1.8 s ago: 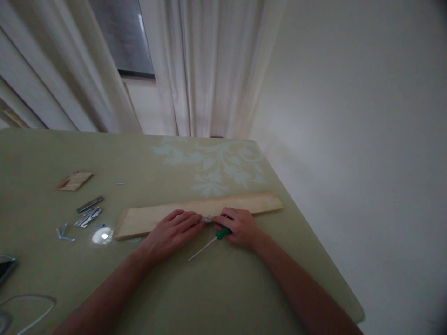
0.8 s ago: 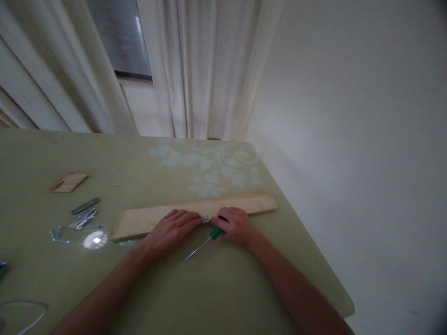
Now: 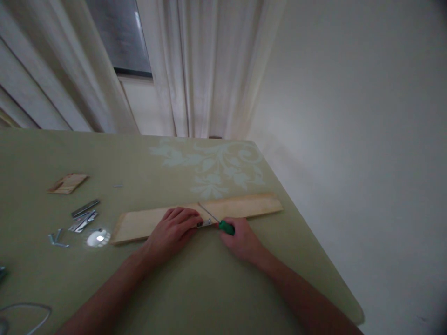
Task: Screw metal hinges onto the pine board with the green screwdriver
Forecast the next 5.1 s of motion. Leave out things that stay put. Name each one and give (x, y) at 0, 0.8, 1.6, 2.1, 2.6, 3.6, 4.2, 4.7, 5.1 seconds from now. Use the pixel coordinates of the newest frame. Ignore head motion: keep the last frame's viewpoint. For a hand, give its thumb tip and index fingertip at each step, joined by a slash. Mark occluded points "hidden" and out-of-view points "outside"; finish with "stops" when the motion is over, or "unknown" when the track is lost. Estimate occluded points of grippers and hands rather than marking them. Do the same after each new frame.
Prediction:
green-handled screwdriver: (221, 224) (225, 224) (225, 224) (218, 223) (221, 219) (227, 215) (217, 217) stops
left hand: (195, 227)/(203, 222) (194, 228)/(204, 221) (195, 226)/(203, 221) (195, 226)/(203, 222) (195, 226)/(204, 223) (198, 227)/(204, 221) (200, 232)/(202, 233) stops
right hand: (222, 236)/(216, 232) (215, 234)/(213, 229) (216, 232)/(213, 227) (214, 233)/(211, 229) (217, 226)/(213, 228) (220, 223)/(216, 220) (219, 226)/(214, 226) (219, 228)/(214, 227) (221, 230)/(218, 232)

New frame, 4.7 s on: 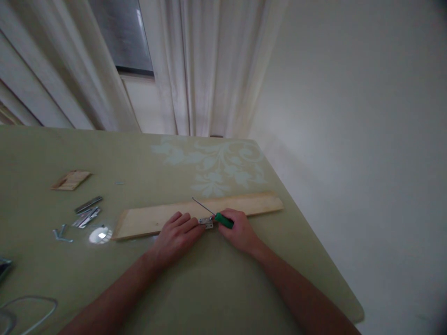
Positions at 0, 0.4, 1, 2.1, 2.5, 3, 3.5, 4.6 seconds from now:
left hand: (202, 229)/(202, 232) (202, 228)/(202, 230) (196, 228)/(208, 224) (200, 227)/(205, 219) (196, 224)/(205, 220) (194, 228)/(206, 222) stops

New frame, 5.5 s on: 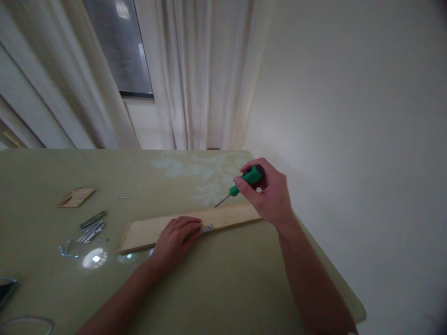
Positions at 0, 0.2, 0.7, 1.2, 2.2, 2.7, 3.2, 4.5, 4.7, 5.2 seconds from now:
green-handled screwdriver: (237, 189) (219, 198) (218, 197) (220, 198) (216, 199) (216, 200) (217, 201) (211, 208) (221, 200) (213, 201)
left hand: (200, 233)/(203, 228) (199, 232)/(202, 228) (200, 233)/(203, 229) (199, 234)/(203, 229) (199, 234)/(203, 229) (199, 234)/(203, 228) (201, 235)/(203, 225) (202, 234)/(203, 218) stops
right hand: (234, 181)/(241, 175) (214, 193)/(219, 188) (212, 194)/(215, 190) (213, 194)/(216, 190) (212, 202)/(203, 187) (207, 200)/(209, 189) (203, 197)/(214, 195) (195, 199)/(211, 201) (219, 167)/(220, 183) (203, 176)/(207, 190)

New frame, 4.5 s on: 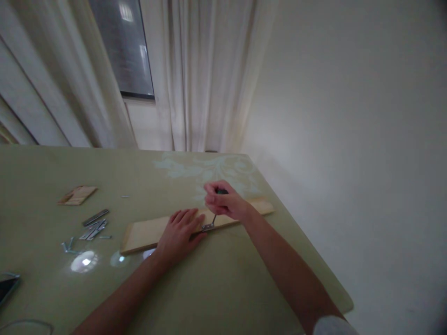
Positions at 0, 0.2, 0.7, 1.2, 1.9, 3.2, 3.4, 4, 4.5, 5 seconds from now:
green-handled screwdriver: (218, 205) (225, 199) (219, 199) (217, 200) (219, 200) (217, 199) (221, 208) (221, 208) (217, 204) (220, 209)
left hand: (204, 232)/(205, 217) (203, 232)/(205, 217) (203, 232)/(205, 217) (203, 232)/(205, 217) (203, 231)/(205, 217) (202, 231)/(204, 218) (202, 231)/(204, 217) (205, 232)/(205, 219) (215, 221)/(214, 224) unknown
right hand: (204, 196)/(216, 199) (224, 168)/(224, 183) (210, 176)/(213, 189) (209, 177)/(214, 189) (216, 173)/(217, 191) (208, 187)/(215, 190) (208, 196)/(224, 196) (214, 206)/(227, 198) (212, 211)/(216, 200) (220, 216)/(220, 209)

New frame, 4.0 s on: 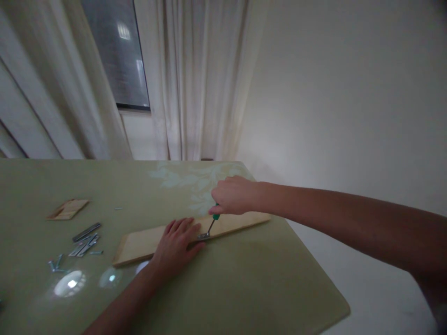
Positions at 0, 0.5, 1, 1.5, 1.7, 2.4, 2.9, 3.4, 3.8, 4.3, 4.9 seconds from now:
green-handled screwdriver: (216, 216) (211, 212) (214, 216) (216, 223) (221, 226) (217, 226) (222, 226) (221, 225) (220, 224) (218, 223) (215, 220)
long pine board: (197, 234) (192, 236) (195, 238) (200, 241) stops
left hand: (200, 242)/(200, 228) (211, 229)/(210, 233) unknown
right hand: (209, 214)/(222, 205) (207, 219)/(211, 208) (214, 224)/(215, 217) (218, 238)/(216, 240) (209, 216)/(227, 214) (216, 232)/(226, 232) (218, 224)/(229, 217) (213, 222)/(224, 218) (200, 225)/(210, 217) (187, 233)/(200, 227) (194, 212)/(211, 233)

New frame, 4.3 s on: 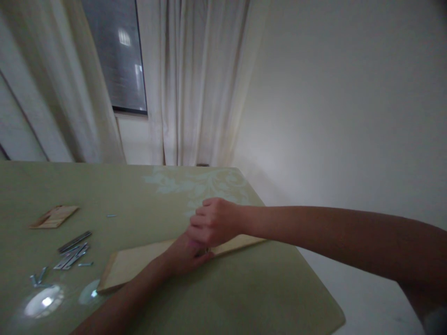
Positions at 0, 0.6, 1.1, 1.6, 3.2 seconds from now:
left hand: (213, 253)/(208, 255) (212, 255)/(213, 252) (212, 258)/(212, 251) (214, 253)/(216, 248) (211, 250)/(209, 249)
right hand: (185, 243)/(198, 236) (195, 221)/(211, 242) (212, 206)/(214, 224) (231, 198)/(218, 218) (209, 225)/(215, 222)

